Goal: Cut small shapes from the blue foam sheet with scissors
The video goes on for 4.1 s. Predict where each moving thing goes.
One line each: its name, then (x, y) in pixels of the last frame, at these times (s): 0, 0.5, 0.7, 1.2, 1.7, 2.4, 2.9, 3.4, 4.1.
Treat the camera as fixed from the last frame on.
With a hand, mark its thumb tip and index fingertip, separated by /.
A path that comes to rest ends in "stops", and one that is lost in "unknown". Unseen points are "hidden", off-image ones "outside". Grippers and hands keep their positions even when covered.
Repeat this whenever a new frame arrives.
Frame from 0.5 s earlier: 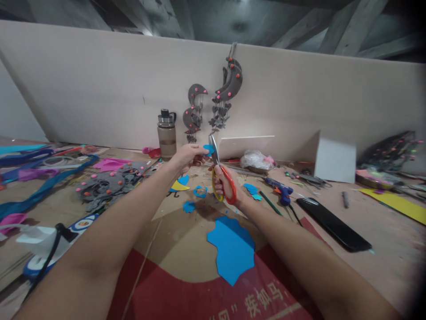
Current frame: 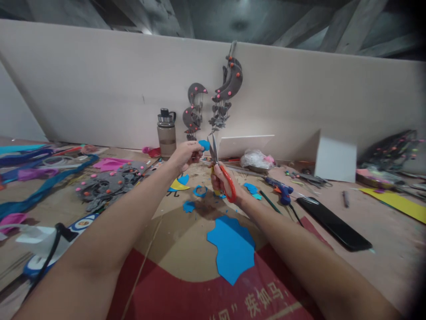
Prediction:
left hand: (205, 150)/(199, 150) (205, 151)/(202, 151) (205, 152)/(201, 151) (206, 148)/(201, 148) (206, 149)/(200, 149) (211, 154)/(206, 155) (205, 151)/(199, 149) stops

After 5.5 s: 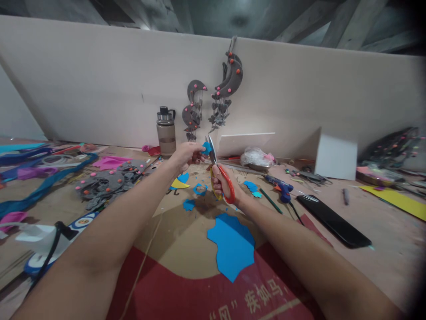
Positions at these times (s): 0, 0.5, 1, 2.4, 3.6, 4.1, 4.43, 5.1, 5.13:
left hand: (206, 151)/(204, 152) (210, 152)/(207, 153) (202, 149)/(196, 146) (203, 149)/(199, 148) (210, 152)/(206, 154) (207, 151)/(203, 150) (203, 148)/(199, 146) (206, 150)/(202, 149) (206, 150)/(202, 149)

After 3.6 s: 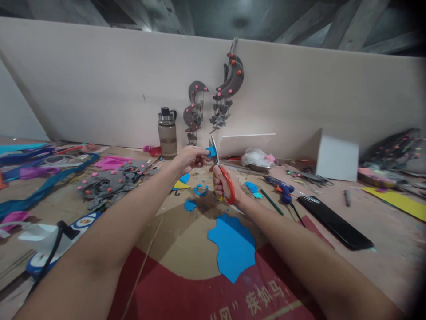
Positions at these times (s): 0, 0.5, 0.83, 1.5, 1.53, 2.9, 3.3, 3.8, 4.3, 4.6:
small blue foam star: (211, 152) (207, 150) (203, 149) (204, 148) (204, 148) (207, 150) (210, 151) (212, 151) stops
left hand: (211, 153)/(207, 155) (208, 151)/(204, 151) (204, 149)/(201, 146) (207, 151)/(204, 149) (207, 151)/(203, 149) (207, 149)/(202, 150) (210, 152)/(205, 154) stops

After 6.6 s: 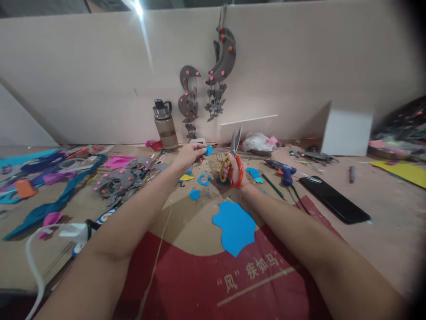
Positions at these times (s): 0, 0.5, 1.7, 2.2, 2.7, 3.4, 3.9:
scissors with red and yellow handles: (233, 159) (235, 159) (252, 145) (259, 140) (264, 136) (272, 130) (251, 140)
small blue foam star: (208, 150) (198, 181) (194, 194) stops
bunch of blue foam scraps: (204, 180) (204, 180) (205, 180) (225, 178) (228, 175) (302, 290) hidden
left hand: (208, 150)/(208, 150) (199, 181)/(201, 179) (204, 187)/(204, 178) (220, 182)/(222, 176) (226, 182)/(225, 178) (293, 290)/(290, 288) outside
right hand: (228, 153)/(227, 159) (229, 152)/(228, 157) (250, 137)/(245, 141) (256, 130)/(252, 133) (259, 125)/(254, 129) (270, 119)/(263, 121) (248, 129)/(242, 133)

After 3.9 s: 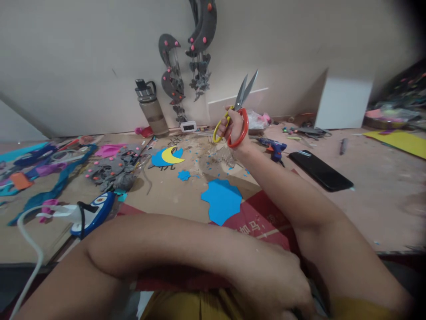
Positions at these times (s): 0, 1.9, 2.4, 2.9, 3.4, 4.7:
scissors with red and yellow handles: (235, 115) (224, 139) (213, 128) (200, 143) (203, 131) (204, 131)
small blue foam offcut: hidden (215, 155) (186, 95) (139, 78) (160, 83) (179, 94)
left hand: outside (214, 151)/(211, 151) (185, 87)/(180, 91) (143, 70)/(138, 75) (168, 79)/(162, 86) (187, 88)/(184, 92)
right hand: (230, 102)/(226, 109) (212, 135)/(216, 138) (201, 127)/(210, 132) (189, 141)/(191, 143) (193, 131)/(195, 136) (193, 129)/(198, 132)

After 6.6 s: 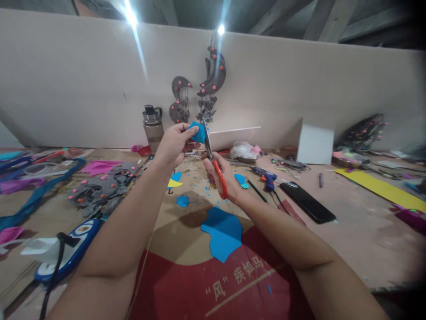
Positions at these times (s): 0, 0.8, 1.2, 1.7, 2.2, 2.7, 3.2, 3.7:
left hand: (201, 126)/(194, 131) (201, 128)/(192, 132) (201, 128)/(195, 132) (206, 130)/(201, 132) (206, 131)/(201, 134) (204, 131)/(201, 132) (201, 128)/(198, 131) (205, 132)/(202, 135)

